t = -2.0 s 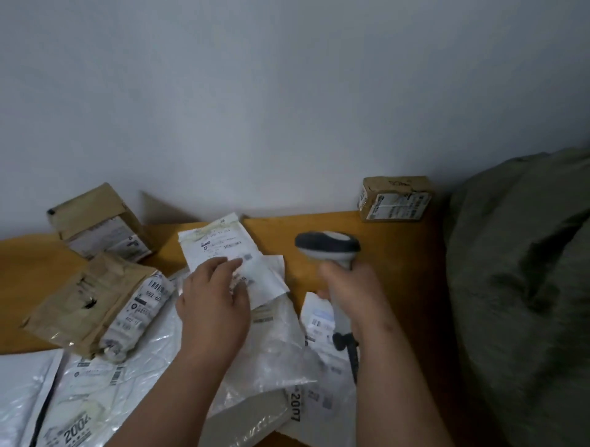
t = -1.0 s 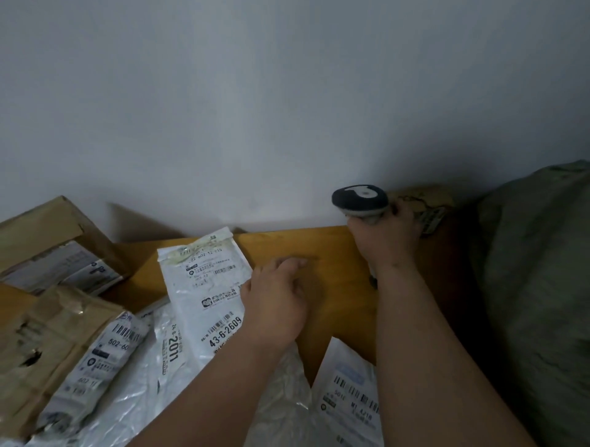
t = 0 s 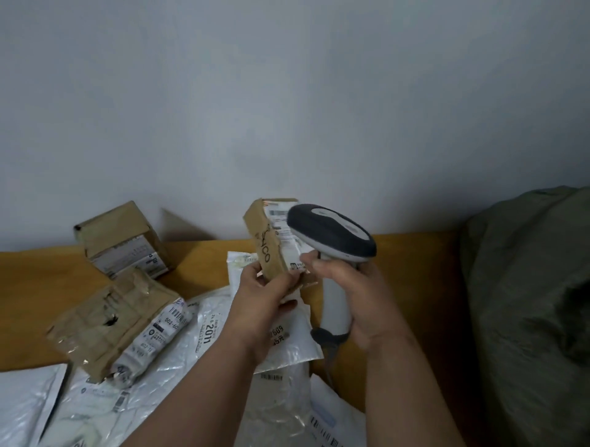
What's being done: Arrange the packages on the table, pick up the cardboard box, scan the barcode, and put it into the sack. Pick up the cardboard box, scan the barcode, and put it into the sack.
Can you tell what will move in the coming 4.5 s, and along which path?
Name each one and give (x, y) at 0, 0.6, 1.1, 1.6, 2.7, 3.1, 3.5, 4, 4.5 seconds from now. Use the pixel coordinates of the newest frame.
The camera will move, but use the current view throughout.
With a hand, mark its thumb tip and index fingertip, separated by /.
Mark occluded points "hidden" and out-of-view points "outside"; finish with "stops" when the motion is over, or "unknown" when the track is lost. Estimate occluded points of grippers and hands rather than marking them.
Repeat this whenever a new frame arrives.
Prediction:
grey and black barcode scanner: (334, 258) (381, 406) hidden hidden hidden hidden hidden hidden hidden
small cardboard box marked PYCO: (276, 240) (228, 311) hidden hidden hidden hidden hidden hidden hidden
left hand: (301, 270)/(280, 258) (221, 404)/(213, 346) unknown
right hand: (309, 264)/(305, 251) (325, 409)/(330, 409) unknown

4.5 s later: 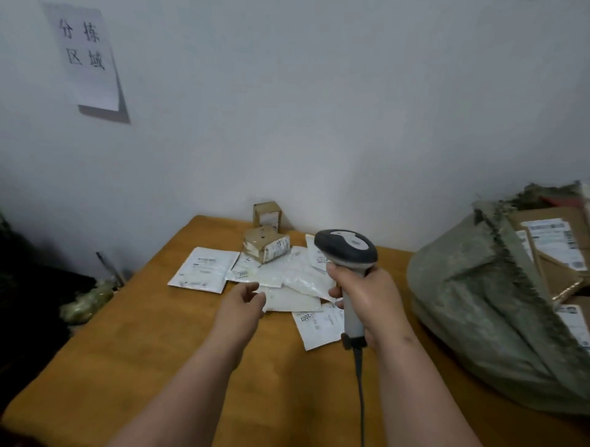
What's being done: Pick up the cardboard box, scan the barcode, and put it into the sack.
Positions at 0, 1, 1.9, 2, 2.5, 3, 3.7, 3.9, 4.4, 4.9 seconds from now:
grey and black barcode scanner: (348, 267) (284, 242) (277, 232) (280, 234) (286, 236) (270, 249) (229, 296) (236, 309) (301, 347) (474, 391)
worn taped cardboard box with a hole: (266, 244) (267, 240) (249, 233) (247, 234) (243, 237) (232, 244) (196, 258) (191, 262) (233, 276) (359, 312)
left hand: (260, 290)/(256, 279) (269, 245)/(249, 224) (244, 234)/(234, 238) (243, 237)/(232, 238) (247, 251)/(224, 241) (232, 261)/(213, 247) (193, 281)/(183, 262) (187, 287)/(183, 264) (237, 306)/(223, 275) (364, 344)/(324, 302)
right hand: (327, 264)/(336, 264) (274, 239)/(277, 242) (265, 233)/(265, 233) (266, 233)/(265, 236) (265, 238)/(270, 246) (248, 250)/(253, 257) (201, 296)/(208, 299) (208, 313)/(213, 319) (266, 354)/(276, 353) (435, 394)/(434, 393)

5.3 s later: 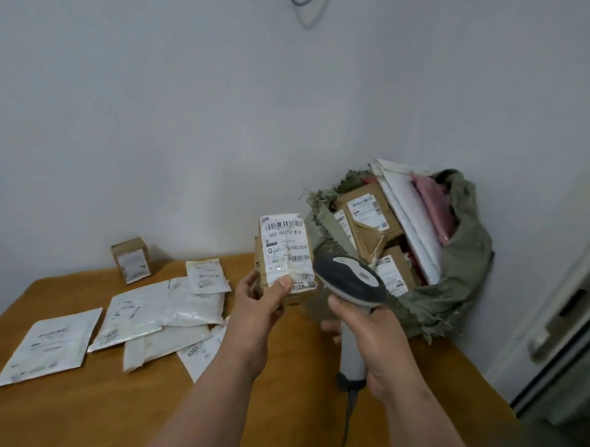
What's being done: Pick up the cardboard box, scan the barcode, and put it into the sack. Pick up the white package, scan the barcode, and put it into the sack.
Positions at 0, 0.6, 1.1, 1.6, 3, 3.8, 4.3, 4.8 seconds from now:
grey and black barcode scanner: (351, 302) (413, 208) (393, 209) (308, 238) (246, 331) (167, 321) (108, 324) (127, 332)
worn taped cardboard box with a hole: (286, 257) (364, 188) (357, 194) (352, 202) stops
white mailer marked 2007: (203, 353) (203, 353) (203, 353) (203, 353) (216, 343) (112, 341) (56, 322) (66, 318)
left hand: (291, 284)/(261, 266) (387, 194)/(342, 185) (353, 207)/(347, 194) (241, 251)/(236, 240) (197, 358)/(197, 361) (90, 344)/(100, 341) (28, 337)/(38, 328) (37, 334)/(47, 325)
right hand: (326, 300)/(332, 291) (399, 203)/(393, 200) (380, 204)/(377, 205) (288, 238)/(291, 239) (230, 325)/(235, 335) (144, 325)/(157, 323) (85, 338)/(82, 323) (99, 347)/(104, 330)

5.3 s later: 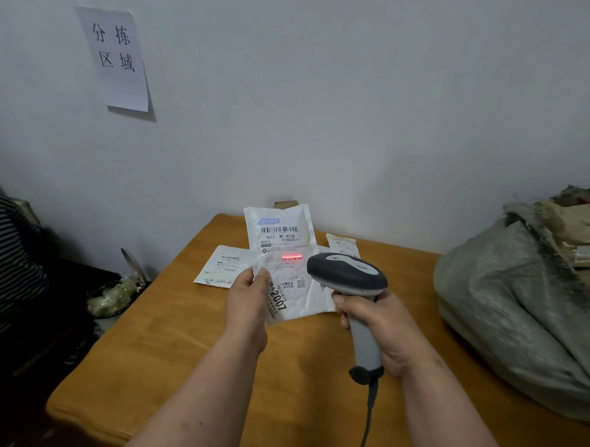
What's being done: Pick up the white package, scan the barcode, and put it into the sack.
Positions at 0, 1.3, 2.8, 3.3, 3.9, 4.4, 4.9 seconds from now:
grey and black barcode scanner: (353, 296) (390, 326) outside outside (398, 311) (302, 272) (266, 268)
white mailer marked 2007: (287, 263) (325, 282) outside stops
left hand: (265, 270)/(274, 265) (303, 286)/(310, 282) outside (560, 272)/(544, 250) (298, 295)/(299, 291) (234, 290)/(235, 289) (215, 276)/(206, 275)
right hand: (330, 300)/(330, 287) (367, 331)/(367, 316) outside outside (371, 307)/(376, 306) (286, 271)/(291, 278) (253, 269)/(256, 274)

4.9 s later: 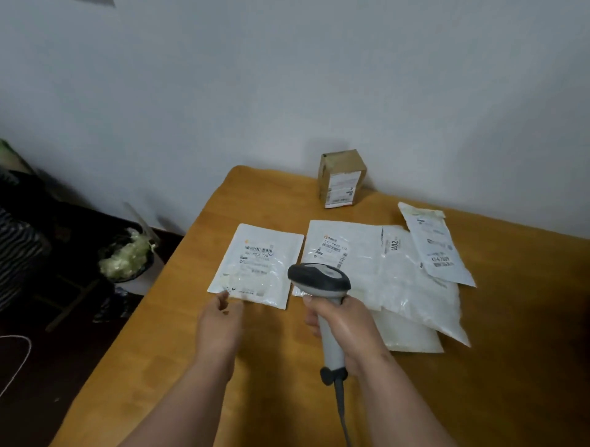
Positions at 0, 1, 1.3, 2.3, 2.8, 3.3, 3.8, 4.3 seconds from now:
grey and black barcode scanner: (323, 299) (309, 289) (349, 337) outside outside outside hidden hidden
square white bubble mailer: (257, 265) (253, 266) (261, 273) (236, 278) (240, 289) (315, 313) outside hidden
left hand: (238, 296)/(225, 288) (219, 283)/(214, 278) (228, 306)/(220, 303) (180, 329)/(164, 328) (176, 346)/(162, 343) (256, 383)/(245, 363) outside unknown
right hand: (302, 302)/(306, 306) (287, 291)/(296, 289) (316, 348)/(322, 338) outside outside outside unknown

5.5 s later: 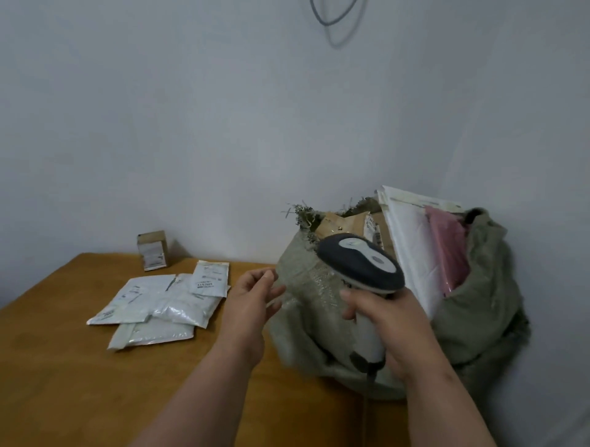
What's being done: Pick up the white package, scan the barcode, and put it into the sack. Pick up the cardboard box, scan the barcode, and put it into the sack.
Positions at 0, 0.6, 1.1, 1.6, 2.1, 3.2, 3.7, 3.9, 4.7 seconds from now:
grey and black barcode scanner: (363, 286) (133, 349) (135, 301) (153, 253) (162, 265) (114, 263) (34, 286) outside outside
small cardboard box with red-cornered label: (153, 250) (153, 250) (153, 250) (153, 250) (154, 245) (67, 262) (10, 280) outside outside
left hand: (268, 274)/(274, 271) (30, 358)/(42, 357) (44, 326)/(52, 328) (109, 264)/(108, 263) (155, 251)/(149, 229) (68, 273)/(45, 275) (4, 302)/outside outside outside
right hand: (339, 299)/(341, 290) (106, 350)/(123, 343) (117, 300)/(128, 298) (140, 251)/(146, 254) (152, 263)/(158, 264) (99, 263)/(100, 267) (16, 292)/(11, 298) outside outside

